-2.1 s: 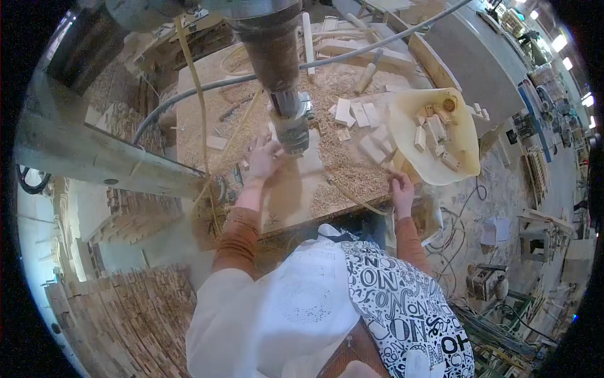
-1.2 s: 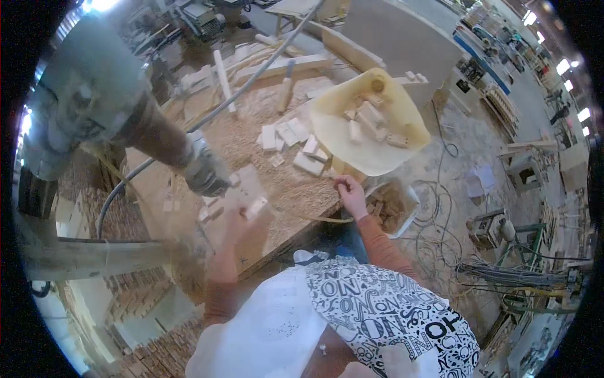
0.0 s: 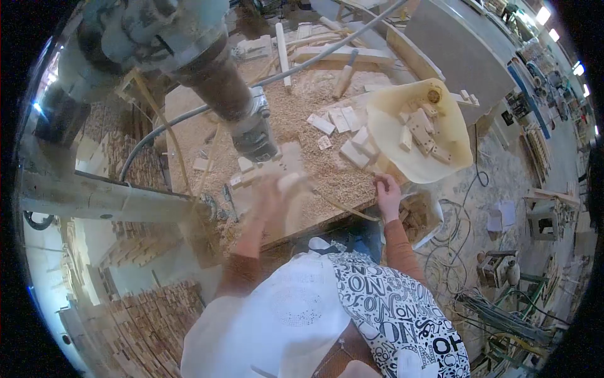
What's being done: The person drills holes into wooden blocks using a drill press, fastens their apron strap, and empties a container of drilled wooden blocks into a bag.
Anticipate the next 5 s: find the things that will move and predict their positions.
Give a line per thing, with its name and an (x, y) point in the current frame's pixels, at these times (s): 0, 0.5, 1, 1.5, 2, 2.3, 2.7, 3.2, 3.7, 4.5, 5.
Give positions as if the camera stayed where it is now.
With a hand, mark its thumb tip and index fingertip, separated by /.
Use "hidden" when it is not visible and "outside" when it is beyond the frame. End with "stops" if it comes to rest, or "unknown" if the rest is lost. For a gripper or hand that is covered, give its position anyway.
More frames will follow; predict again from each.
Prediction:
small wooden block: (291, 182) (273, 169) (273, 169) (273, 170) (270, 171) (272, 170) (271, 170) (272, 169) (278, 175) (276, 166) (272, 169)
left hand: (289, 190)/(281, 177) (274, 169)/(267, 156) (270, 175)/(264, 158) (271, 174)/(265, 158) (269, 174)/(264, 158) (269, 173)/(264, 160) (269, 175)/(262, 156) (268, 175)/(264, 159) (285, 185)/(284, 181) (275, 173)/(268, 159) (269, 175)/(260, 168)

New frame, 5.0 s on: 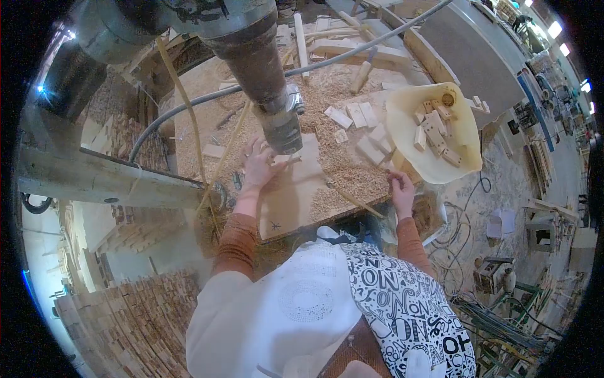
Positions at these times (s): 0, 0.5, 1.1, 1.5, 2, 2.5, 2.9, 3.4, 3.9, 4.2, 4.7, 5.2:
small wooden block: (287, 159) (286, 160) (285, 160) (285, 160) (284, 161) (285, 161) (311, 176) hidden hidden hidden hidden hidden
small wooden block: (338, 116) (338, 116) (338, 116) (338, 116) (338, 116) (338, 116) (338, 116) (341, 116) (371, 133) (337, 173) (291, 158) (286, 160)
left hand: (284, 165)/(275, 157) (284, 164)/(274, 155) (283, 163)/(274, 155) (284, 164)/(274, 155) (281, 163)/(275, 153) (281, 165)/(273, 153) (310, 180)/(301, 169) (350, 121)/(351, 112) (368, 132)/(368, 121) (330, 169)/(340, 164) (296, 164)/(288, 151) (283, 166)/(276, 151)

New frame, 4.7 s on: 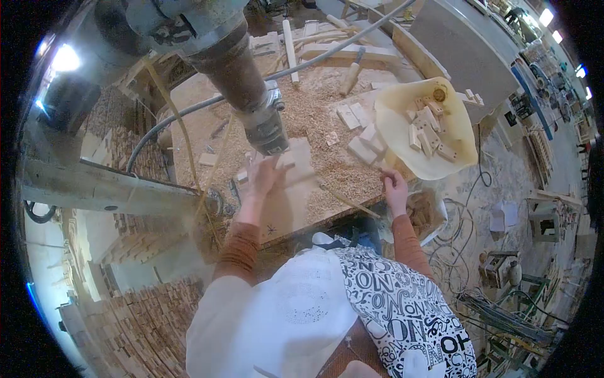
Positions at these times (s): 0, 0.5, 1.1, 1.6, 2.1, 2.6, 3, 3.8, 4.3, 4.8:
left hand: (288, 168)/(281, 155) (277, 171)/(269, 157) (277, 169)/(269, 153) (277, 168)/(269, 153) (276, 168)/(267, 155) (276, 169)/(268, 155) (279, 169)/(270, 156) (288, 172)/(284, 163) (289, 166)/(278, 155) (278, 171)/(271, 157)

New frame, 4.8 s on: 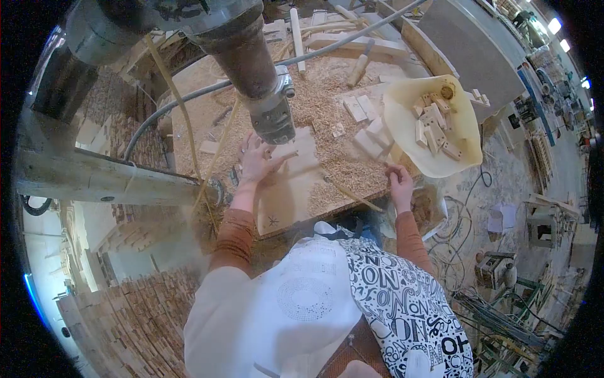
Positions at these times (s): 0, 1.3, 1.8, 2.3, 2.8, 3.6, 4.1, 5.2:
small wooden block: (284, 152) (283, 155) (282, 155) (282, 155) (283, 155) (392, 130) hidden hidden
small wooden block: (355, 110) (355, 110) (355, 110) (355, 110) (355, 110) (355, 110) (359, 105) (372, 167)
left hand: (281, 161)/(274, 146) (279, 158)/(271, 149) (280, 158)/(272, 144) (281, 158)/(273, 142) (280, 159)/(272, 144) (372, 135)/(372, 127) (370, 124)/(360, 93) (369, 187)/(368, 139)

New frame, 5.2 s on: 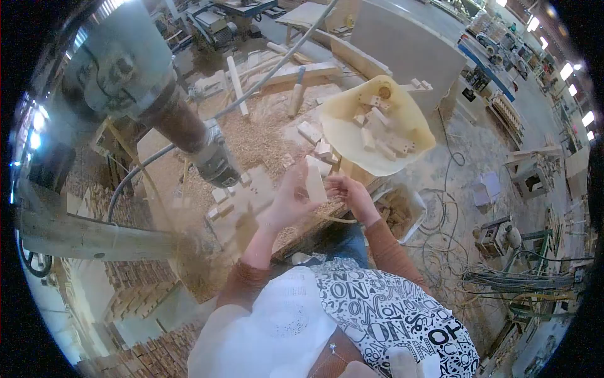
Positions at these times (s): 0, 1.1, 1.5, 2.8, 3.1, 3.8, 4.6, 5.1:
small wooden block: (315, 184) (268, 218) (244, 192) stops
left hand: (318, 203)/(304, 161) (266, 226)/(261, 214) (250, 197)/(239, 186) (243, 198)/(232, 181) (243, 199)/(233, 182) (245, 199)/(230, 182) (241, 196)/(231, 182) (244, 201)/(234, 184)
right hand: (340, 179)/(330, 179) (335, 199)/(331, 188) (342, 208)/(337, 199) (345, 203)/(346, 183) (342, 206)/(343, 187) stops

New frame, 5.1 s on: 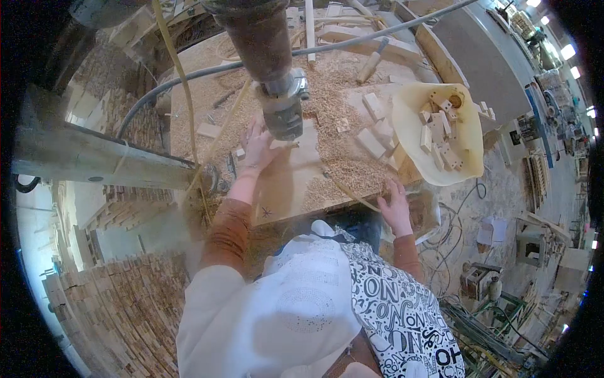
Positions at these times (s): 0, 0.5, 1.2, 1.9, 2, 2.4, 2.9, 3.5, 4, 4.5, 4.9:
small wooden block: (284, 144) (290, 163) (282, 157) (282, 143) stops
left hand: (280, 151)/(276, 129) (286, 166)/(286, 157) (280, 167)/(274, 154) (278, 151)/(274, 136) stops

